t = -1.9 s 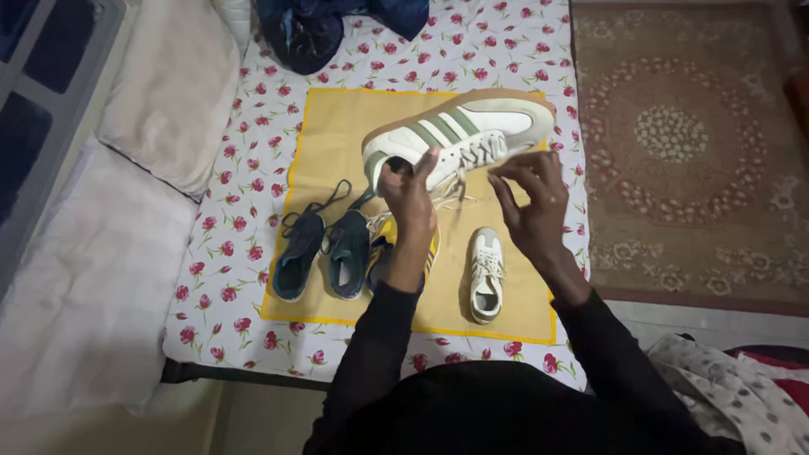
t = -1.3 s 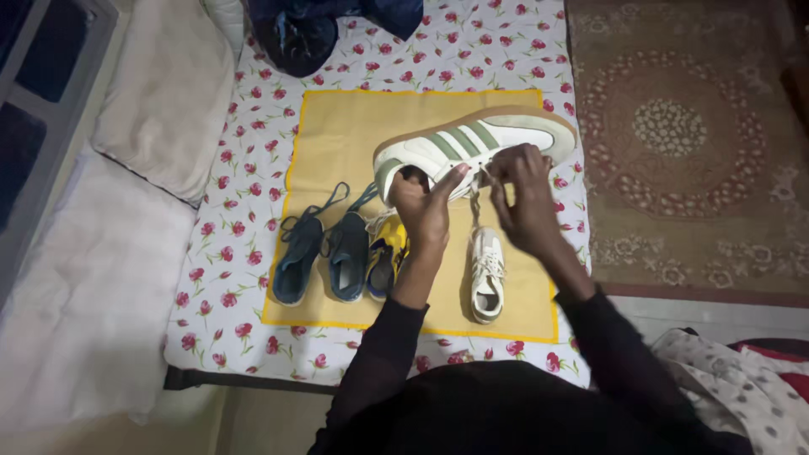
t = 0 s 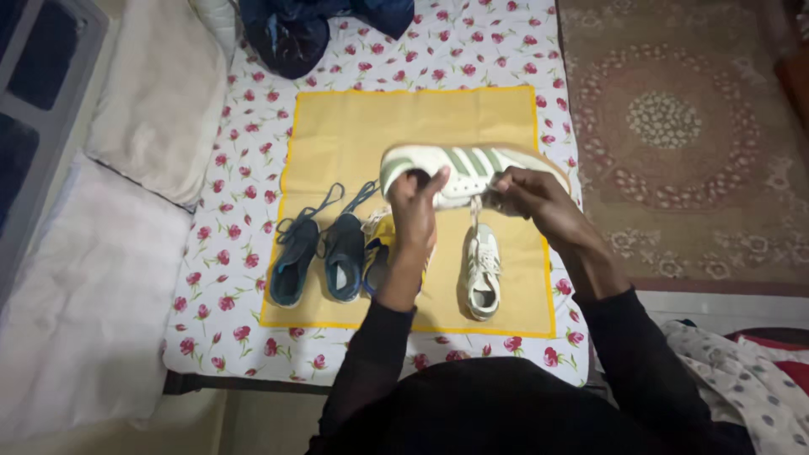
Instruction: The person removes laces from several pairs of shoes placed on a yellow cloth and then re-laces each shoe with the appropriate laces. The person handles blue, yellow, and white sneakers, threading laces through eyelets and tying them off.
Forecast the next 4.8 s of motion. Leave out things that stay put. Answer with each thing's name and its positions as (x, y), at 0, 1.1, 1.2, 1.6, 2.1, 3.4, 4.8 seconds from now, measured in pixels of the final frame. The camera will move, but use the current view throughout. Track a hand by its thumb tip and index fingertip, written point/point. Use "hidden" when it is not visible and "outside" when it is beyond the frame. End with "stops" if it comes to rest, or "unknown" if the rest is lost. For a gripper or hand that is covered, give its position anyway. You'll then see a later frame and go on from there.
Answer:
white sneaker with green stripes: (473, 173) (491, 153) (494, 152) (479, 154) (456, 137) (456, 125) (462, 149)
white shoelace: (484, 198) (476, 190) (494, 177) (511, 163) (488, 170) (475, 146) (469, 180)
left hand: (447, 171)/(436, 168) (462, 195)/(471, 178) (461, 190)/(464, 170) (475, 188)/(457, 185) (449, 163)/(424, 147) (431, 160)/(411, 139) (457, 174)/(434, 148)
right hand: (501, 185)/(499, 198) (458, 251)/(457, 243) (486, 210)/(488, 198) (499, 180)/(504, 178) (493, 203)/(508, 204) (487, 180)/(490, 170) (473, 188)/(495, 184)

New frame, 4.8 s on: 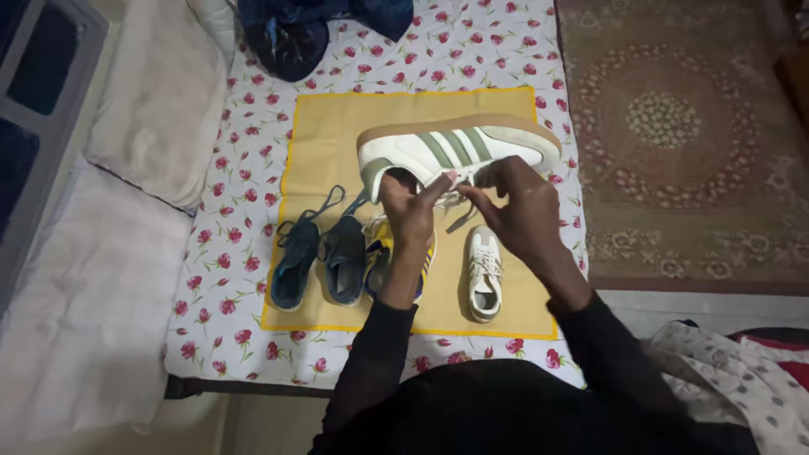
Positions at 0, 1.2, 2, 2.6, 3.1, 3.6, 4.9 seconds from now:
white sneaker with green stripes: (458, 153) (435, 139) (446, 153) (449, 165) (469, 158) (469, 162) (457, 210)
white shoelace: (465, 183) (455, 177) (467, 176) (469, 183) (477, 165) (483, 170) (468, 233)
left hand: (453, 177)/(430, 152) (436, 160)/(404, 137) (456, 174)/(438, 158) (454, 166)/(433, 184) (438, 167)/(448, 161) (447, 171)/(445, 163) (467, 202)/(442, 204)
right hand: (469, 191)/(491, 187) (440, 296)/(429, 280) (480, 170)/(485, 171) (472, 180)/(485, 171) (465, 200)/(484, 186) (483, 193)/(481, 183) (485, 250)/(474, 237)

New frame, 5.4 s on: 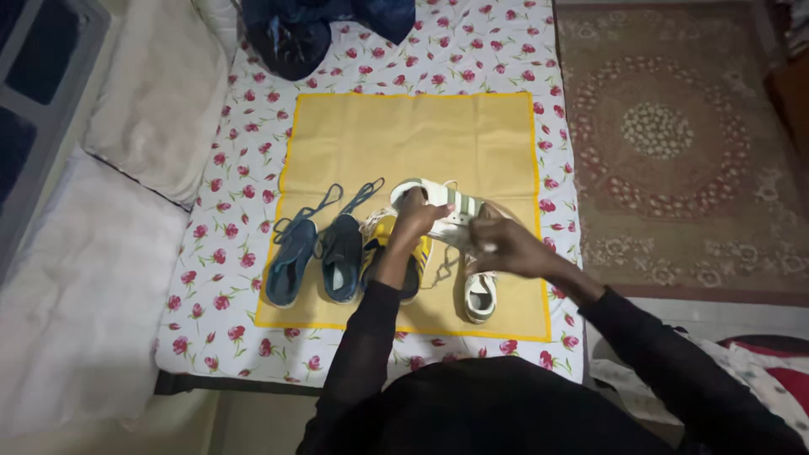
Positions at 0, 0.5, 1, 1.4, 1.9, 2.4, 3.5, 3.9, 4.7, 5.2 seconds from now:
white sneaker with green stripes: (455, 212) (452, 194) (451, 180) (455, 170) (433, 153) (454, 149) (453, 154) (457, 152) (454, 145) (432, 136)
white shoelace: (469, 233) (467, 216) (468, 203) (470, 187) (453, 188) (474, 169) (473, 181) (475, 180) (470, 174) (462, 177)
left hand: (456, 207)/(441, 200) (445, 185)/(421, 185) (433, 173)/(414, 172) (438, 166)/(432, 165) (413, 154)/(402, 152) (432, 155)/(414, 155) (456, 161)/(424, 180) (462, 164)/(441, 173) (461, 157)/(443, 159) (431, 147)/(413, 147)
right hand: (470, 271)/(486, 251) (464, 239)/(461, 223) (492, 275)/(495, 263) (463, 214)/(466, 210) (513, 334)/(507, 327) (483, 175)/(481, 166) (475, 216)/(484, 215) (478, 187)/(500, 185) (477, 171)/(486, 174) (474, 257)/(463, 245)

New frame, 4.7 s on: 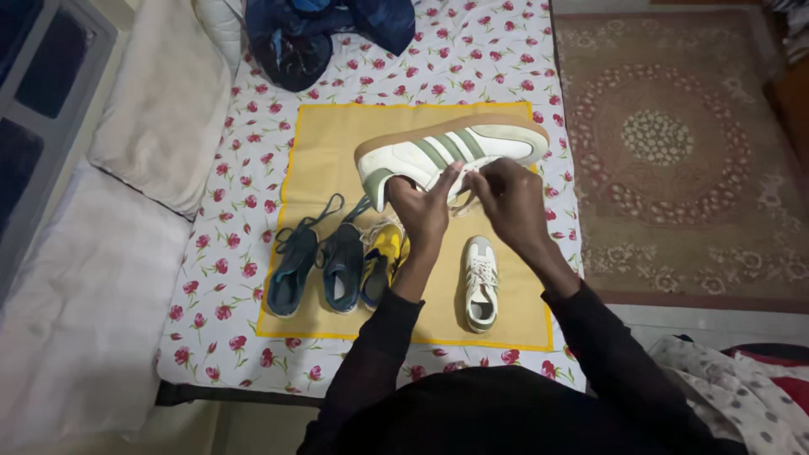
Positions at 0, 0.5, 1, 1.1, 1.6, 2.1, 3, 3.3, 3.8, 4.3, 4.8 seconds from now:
white sneaker with green stripes: (451, 153) (429, 144) (445, 156) (443, 156) (429, 145) (455, 144) (455, 160) (431, 154) (401, 143) (403, 145) (433, 149)
white shoelace: (468, 181) (460, 184) (481, 179) (479, 180) (458, 162) (461, 157) (487, 183) (477, 182) (449, 186) (451, 177) (468, 170)
left hand: (458, 164)/(441, 167) (429, 155)/(411, 155) (456, 164)/(441, 165) (456, 164)/(438, 174) (417, 153)/(404, 148) (425, 161)/(433, 154) (450, 164)/(436, 171) (441, 161)/(421, 158) (400, 148)/(388, 152) (408, 147)/(389, 146) (429, 154)/(412, 150)
right hand: (474, 178)/(484, 181) (473, 263)/(462, 252) (488, 171)/(490, 169) (489, 171)/(490, 169) (485, 187)/(488, 184) (469, 196)/(464, 177) (487, 197)/(492, 205) (485, 220)/(486, 218) (516, 204)/(507, 216) (489, 210)/(496, 187) (459, 196)/(472, 186)

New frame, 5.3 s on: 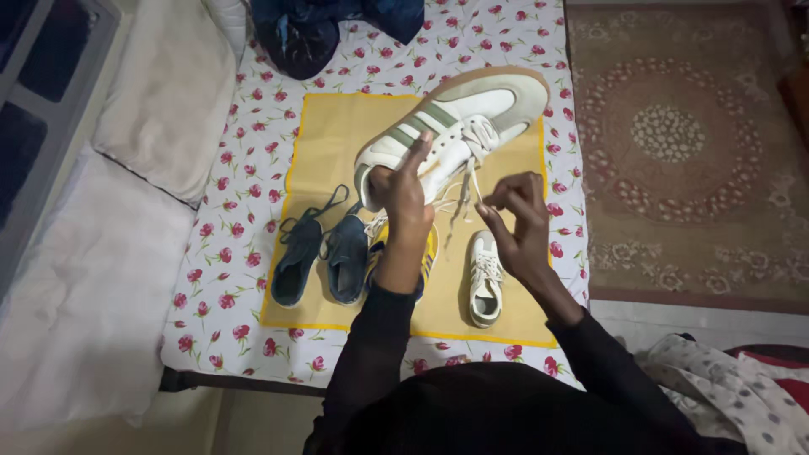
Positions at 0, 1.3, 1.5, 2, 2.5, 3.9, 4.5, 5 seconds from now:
white sneaker with green stripes: (449, 133) (460, 154) (454, 167) (454, 156) (440, 142) (446, 148) (442, 155) (441, 157)
white shoelace: (474, 162) (484, 181) (488, 181) (483, 181) (471, 183) (480, 166) (474, 168) (480, 175)
left hand: (427, 142)/(414, 137) (444, 160)/(428, 153) (452, 164)/(438, 160) (445, 156)/(430, 151) (452, 147)/(436, 153) (438, 155)/(416, 140) (430, 159)/(419, 161) (442, 157)/(427, 158)
right hand: (483, 208)/(489, 208) (492, 214)/(501, 202) (510, 172)/(513, 176) (489, 262)/(492, 253) (465, 264)/(468, 254) (484, 164)/(491, 160) (494, 182)/(504, 170) (505, 179)/(513, 180)

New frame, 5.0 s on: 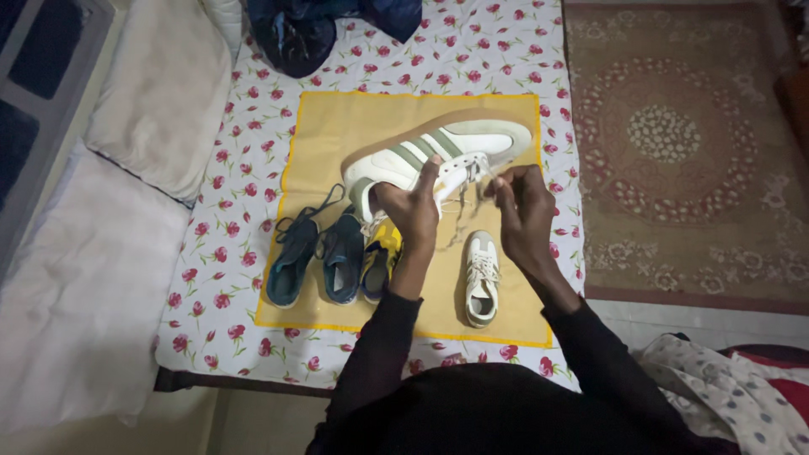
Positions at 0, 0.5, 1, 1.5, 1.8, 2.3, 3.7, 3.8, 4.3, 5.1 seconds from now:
white sneaker with green stripes: (437, 159) (439, 158) (417, 156) (437, 162) (413, 159) (433, 162) (460, 160) (460, 158) (409, 144) (398, 136)
white shoelace: (477, 177) (485, 179) (471, 167) (475, 174) (466, 184) (479, 173) (488, 186) (487, 183) (468, 205) (433, 174)
left hand: (439, 159)/(424, 160) (446, 160)/(420, 185) (410, 161)/(397, 185) (426, 165)/(407, 180) (406, 159)/(392, 179) (437, 163)/(417, 161) (440, 163)/(427, 150) (434, 163)/(419, 152) (399, 150)/(383, 153) (380, 145)/(370, 149)
right hand: (501, 181)/(509, 182) (492, 212)/(490, 210) (504, 188)/(514, 196) (488, 183)/(485, 187) (536, 210)/(531, 218) (480, 190)/(488, 179) (500, 190)/(491, 201) (499, 193)/(493, 198) (550, 298)/(550, 306) (501, 228)/(514, 238)

